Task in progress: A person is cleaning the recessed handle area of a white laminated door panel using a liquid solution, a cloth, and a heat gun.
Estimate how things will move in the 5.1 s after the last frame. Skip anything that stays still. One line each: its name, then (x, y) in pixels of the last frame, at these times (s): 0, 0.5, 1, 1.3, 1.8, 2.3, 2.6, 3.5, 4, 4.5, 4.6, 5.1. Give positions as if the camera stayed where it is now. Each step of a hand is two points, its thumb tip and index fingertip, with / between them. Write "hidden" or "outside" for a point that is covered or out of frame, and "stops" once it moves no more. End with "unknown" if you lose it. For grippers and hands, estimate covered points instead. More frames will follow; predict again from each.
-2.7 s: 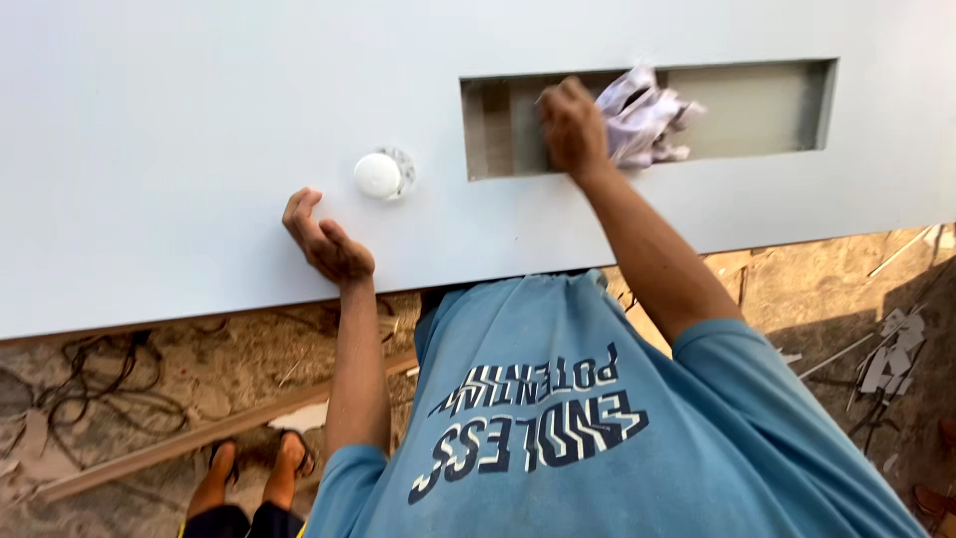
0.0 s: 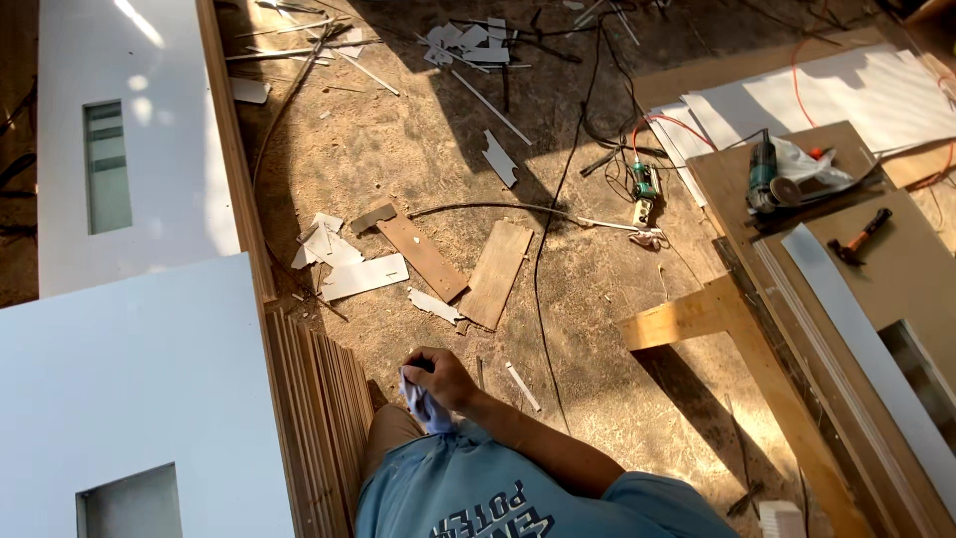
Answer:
pale lilac cloth: (427, 403) (408, 385) (400, 387) (316, 384) (255, 473) outside outside outside outside outside outside outside
right hand: (406, 372)/(403, 370) (390, 353)/(388, 352) (372, 355)/(370, 351) (288, 341)/(287, 336) outside outside outside outside outside outside outside outside

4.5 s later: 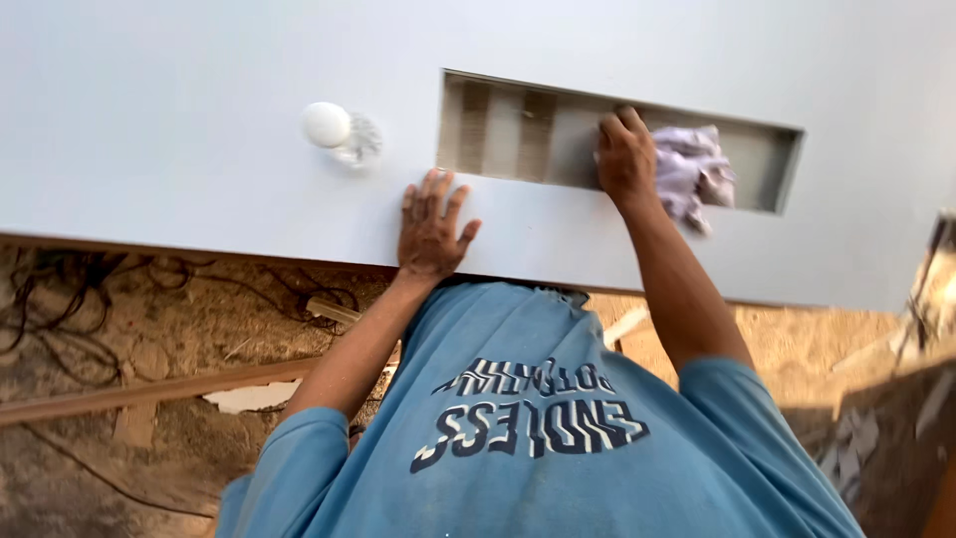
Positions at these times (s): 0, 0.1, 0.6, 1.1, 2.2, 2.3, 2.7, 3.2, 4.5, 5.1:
pale lilac cloth: (687, 170) (688, 176) (686, 165) (691, 165) (694, 164) (686, 165) (615, 154) (605, 150) (619, 146) (621, 143)
right hand: (606, 135)/(606, 140) (603, 135)/(604, 134) (602, 131)/(602, 135) (603, 117)/(605, 122) (610, 118)/(612, 113) (593, 134)/(593, 130) (519, 116)/(521, 112) (509, 115)/(515, 124) (525, 113)/(523, 118) (524, 111)/(521, 118)

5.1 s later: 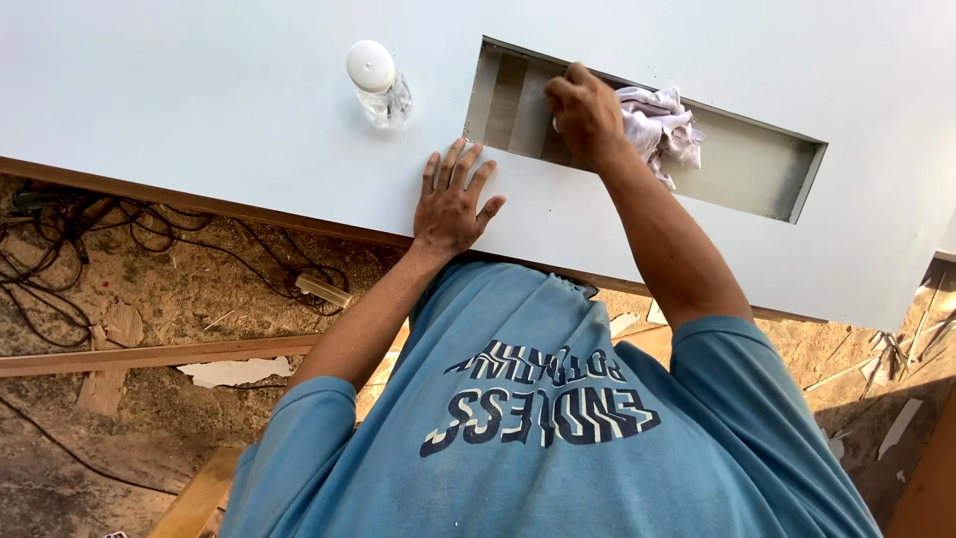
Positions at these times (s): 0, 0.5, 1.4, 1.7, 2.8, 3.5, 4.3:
right hand: (558, 85)/(554, 92) (567, 101)/(563, 107) (572, 131)/(577, 126) (566, 111)/(566, 103) (572, 92)/(570, 95) (582, 95)/(580, 95) (565, 83)/(565, 84)

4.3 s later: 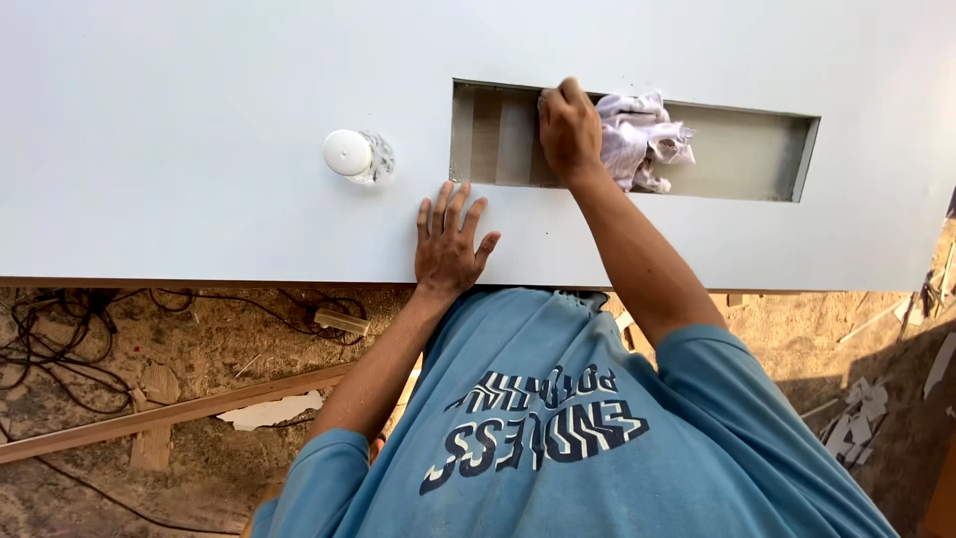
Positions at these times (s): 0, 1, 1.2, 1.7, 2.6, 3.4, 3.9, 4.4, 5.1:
pale lilac cloth: (638, 139) (650, 140) (647, 146) (644, 130) (713, 153) (677, 244) (662, 234) (659, 234) (719, 129)
clear plastic bottle with white cap: (360, 157) (360, 157) (360, 157) (360, 157) (360, 157) (656, 191) (644, 184) (630, 202) (427, 222)
left hand: (497, 233)/(482, 198) (499, 232)/(484, 198) (498, 236)/(483, 199) (500, 234)/(483, 195) (429, 185)/(314, 163) (627, 216)/(690, 146) (622, 215)/(680, 145) (612, 234)/(643, 162) (457, 221)/(381, 214)
right hand: (542, 106)/(542, 107) (551, 110)/(549, 112) (558, 117)/(551, 120) (545, 106)/(544, 112) (693, 163)/(694, 153) (727, 203)/(724, 191) (715, 186)/(703, 176) (695, 185)/(683, 179) (615, 122)/(614, 122)

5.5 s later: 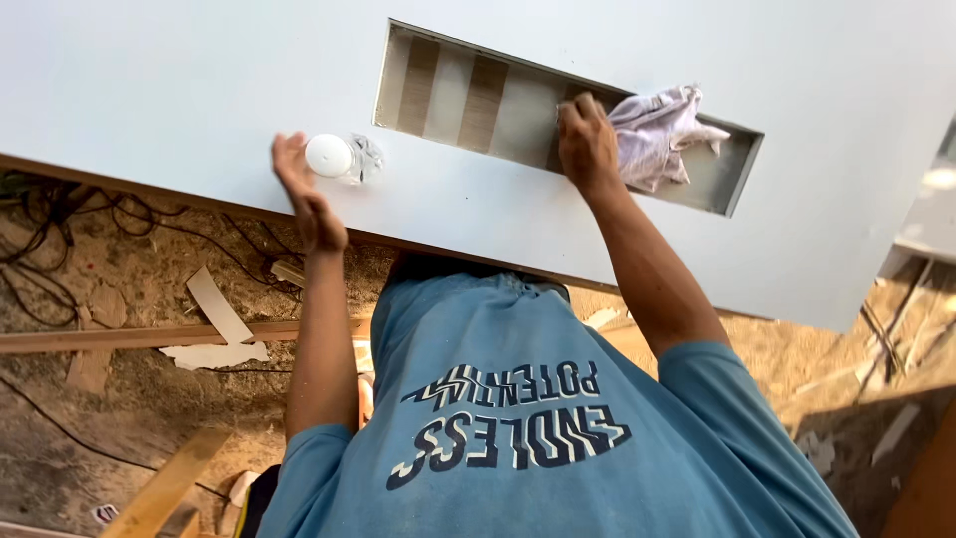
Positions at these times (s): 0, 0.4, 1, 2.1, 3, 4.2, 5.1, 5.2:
pale lilac cloth: (654, 136) (651, 137) (644, 133) (636, 135) (751, 160) (732, 142) (735, 147) (712, 145)
left hand: (305, 195)/(276, 135) (269, 146)/(264, 112) (269, 141)/(275, 115) (269, 144)/(278, 120) (432, 226)/(424, 210) (541, 160)/(514, 144) stops
right hand: (569, 106)/(567, 115) (573, 102)/(569, 109) (568, 107)/(565, 111) (559, 104)/(560, 106) (685, 172)/(690, 166) (629, 141)/(637, 111) (642, 126)/(640, 107) (612, 121)/(614, 100)

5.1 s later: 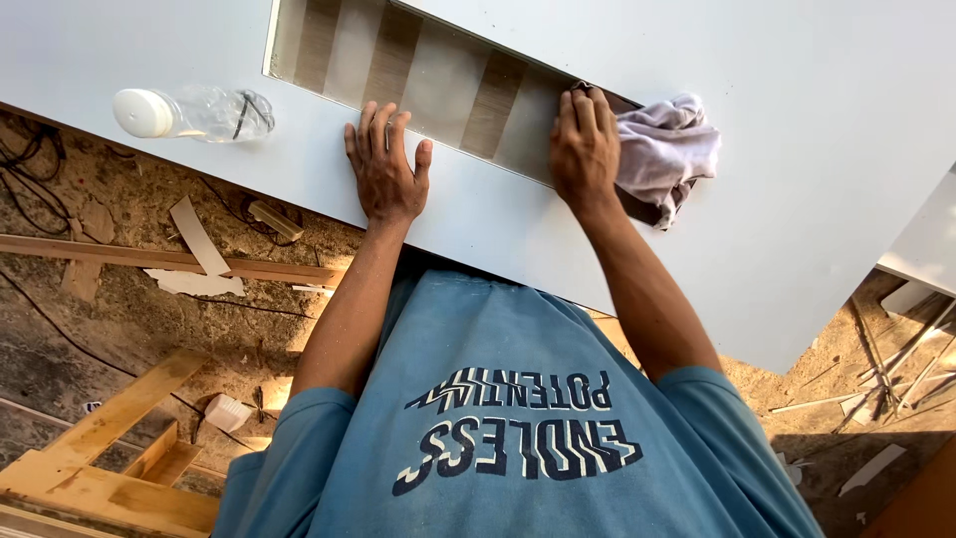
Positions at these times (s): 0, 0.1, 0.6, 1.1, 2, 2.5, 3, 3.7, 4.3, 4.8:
pale lilac cloth: (662, 152) (636, 147) (628, 150) (647, 154) (630, 151) (606, 137) (596, 130) (607, 137) (617, 137) hidden
left hand: (426, 142)/(408, 118) (427, 143)/(409, 117) (420, 147)/(406, 120) (420, 146)/(406, 119) (418, 142)/(407, 116) (419, 144)/(408, 120) (425, 152)/(414, 126) (488, 205)/(469, 152) (411, 227)/(383, 176) (339, 258)/(345, 219)
right hand: (561, 113)/(561, 89) (526, 102)/(531, 78) (528, 131)/(514, 113) (557, 144)/(532, 120) (535, 140)/(547, 113) (531, 114)/(521, 96) (522, 82)/(520, 79) (515, 124)/(523, 113) (524, 83)/(531, 72) (486, 84)/(481, 74)

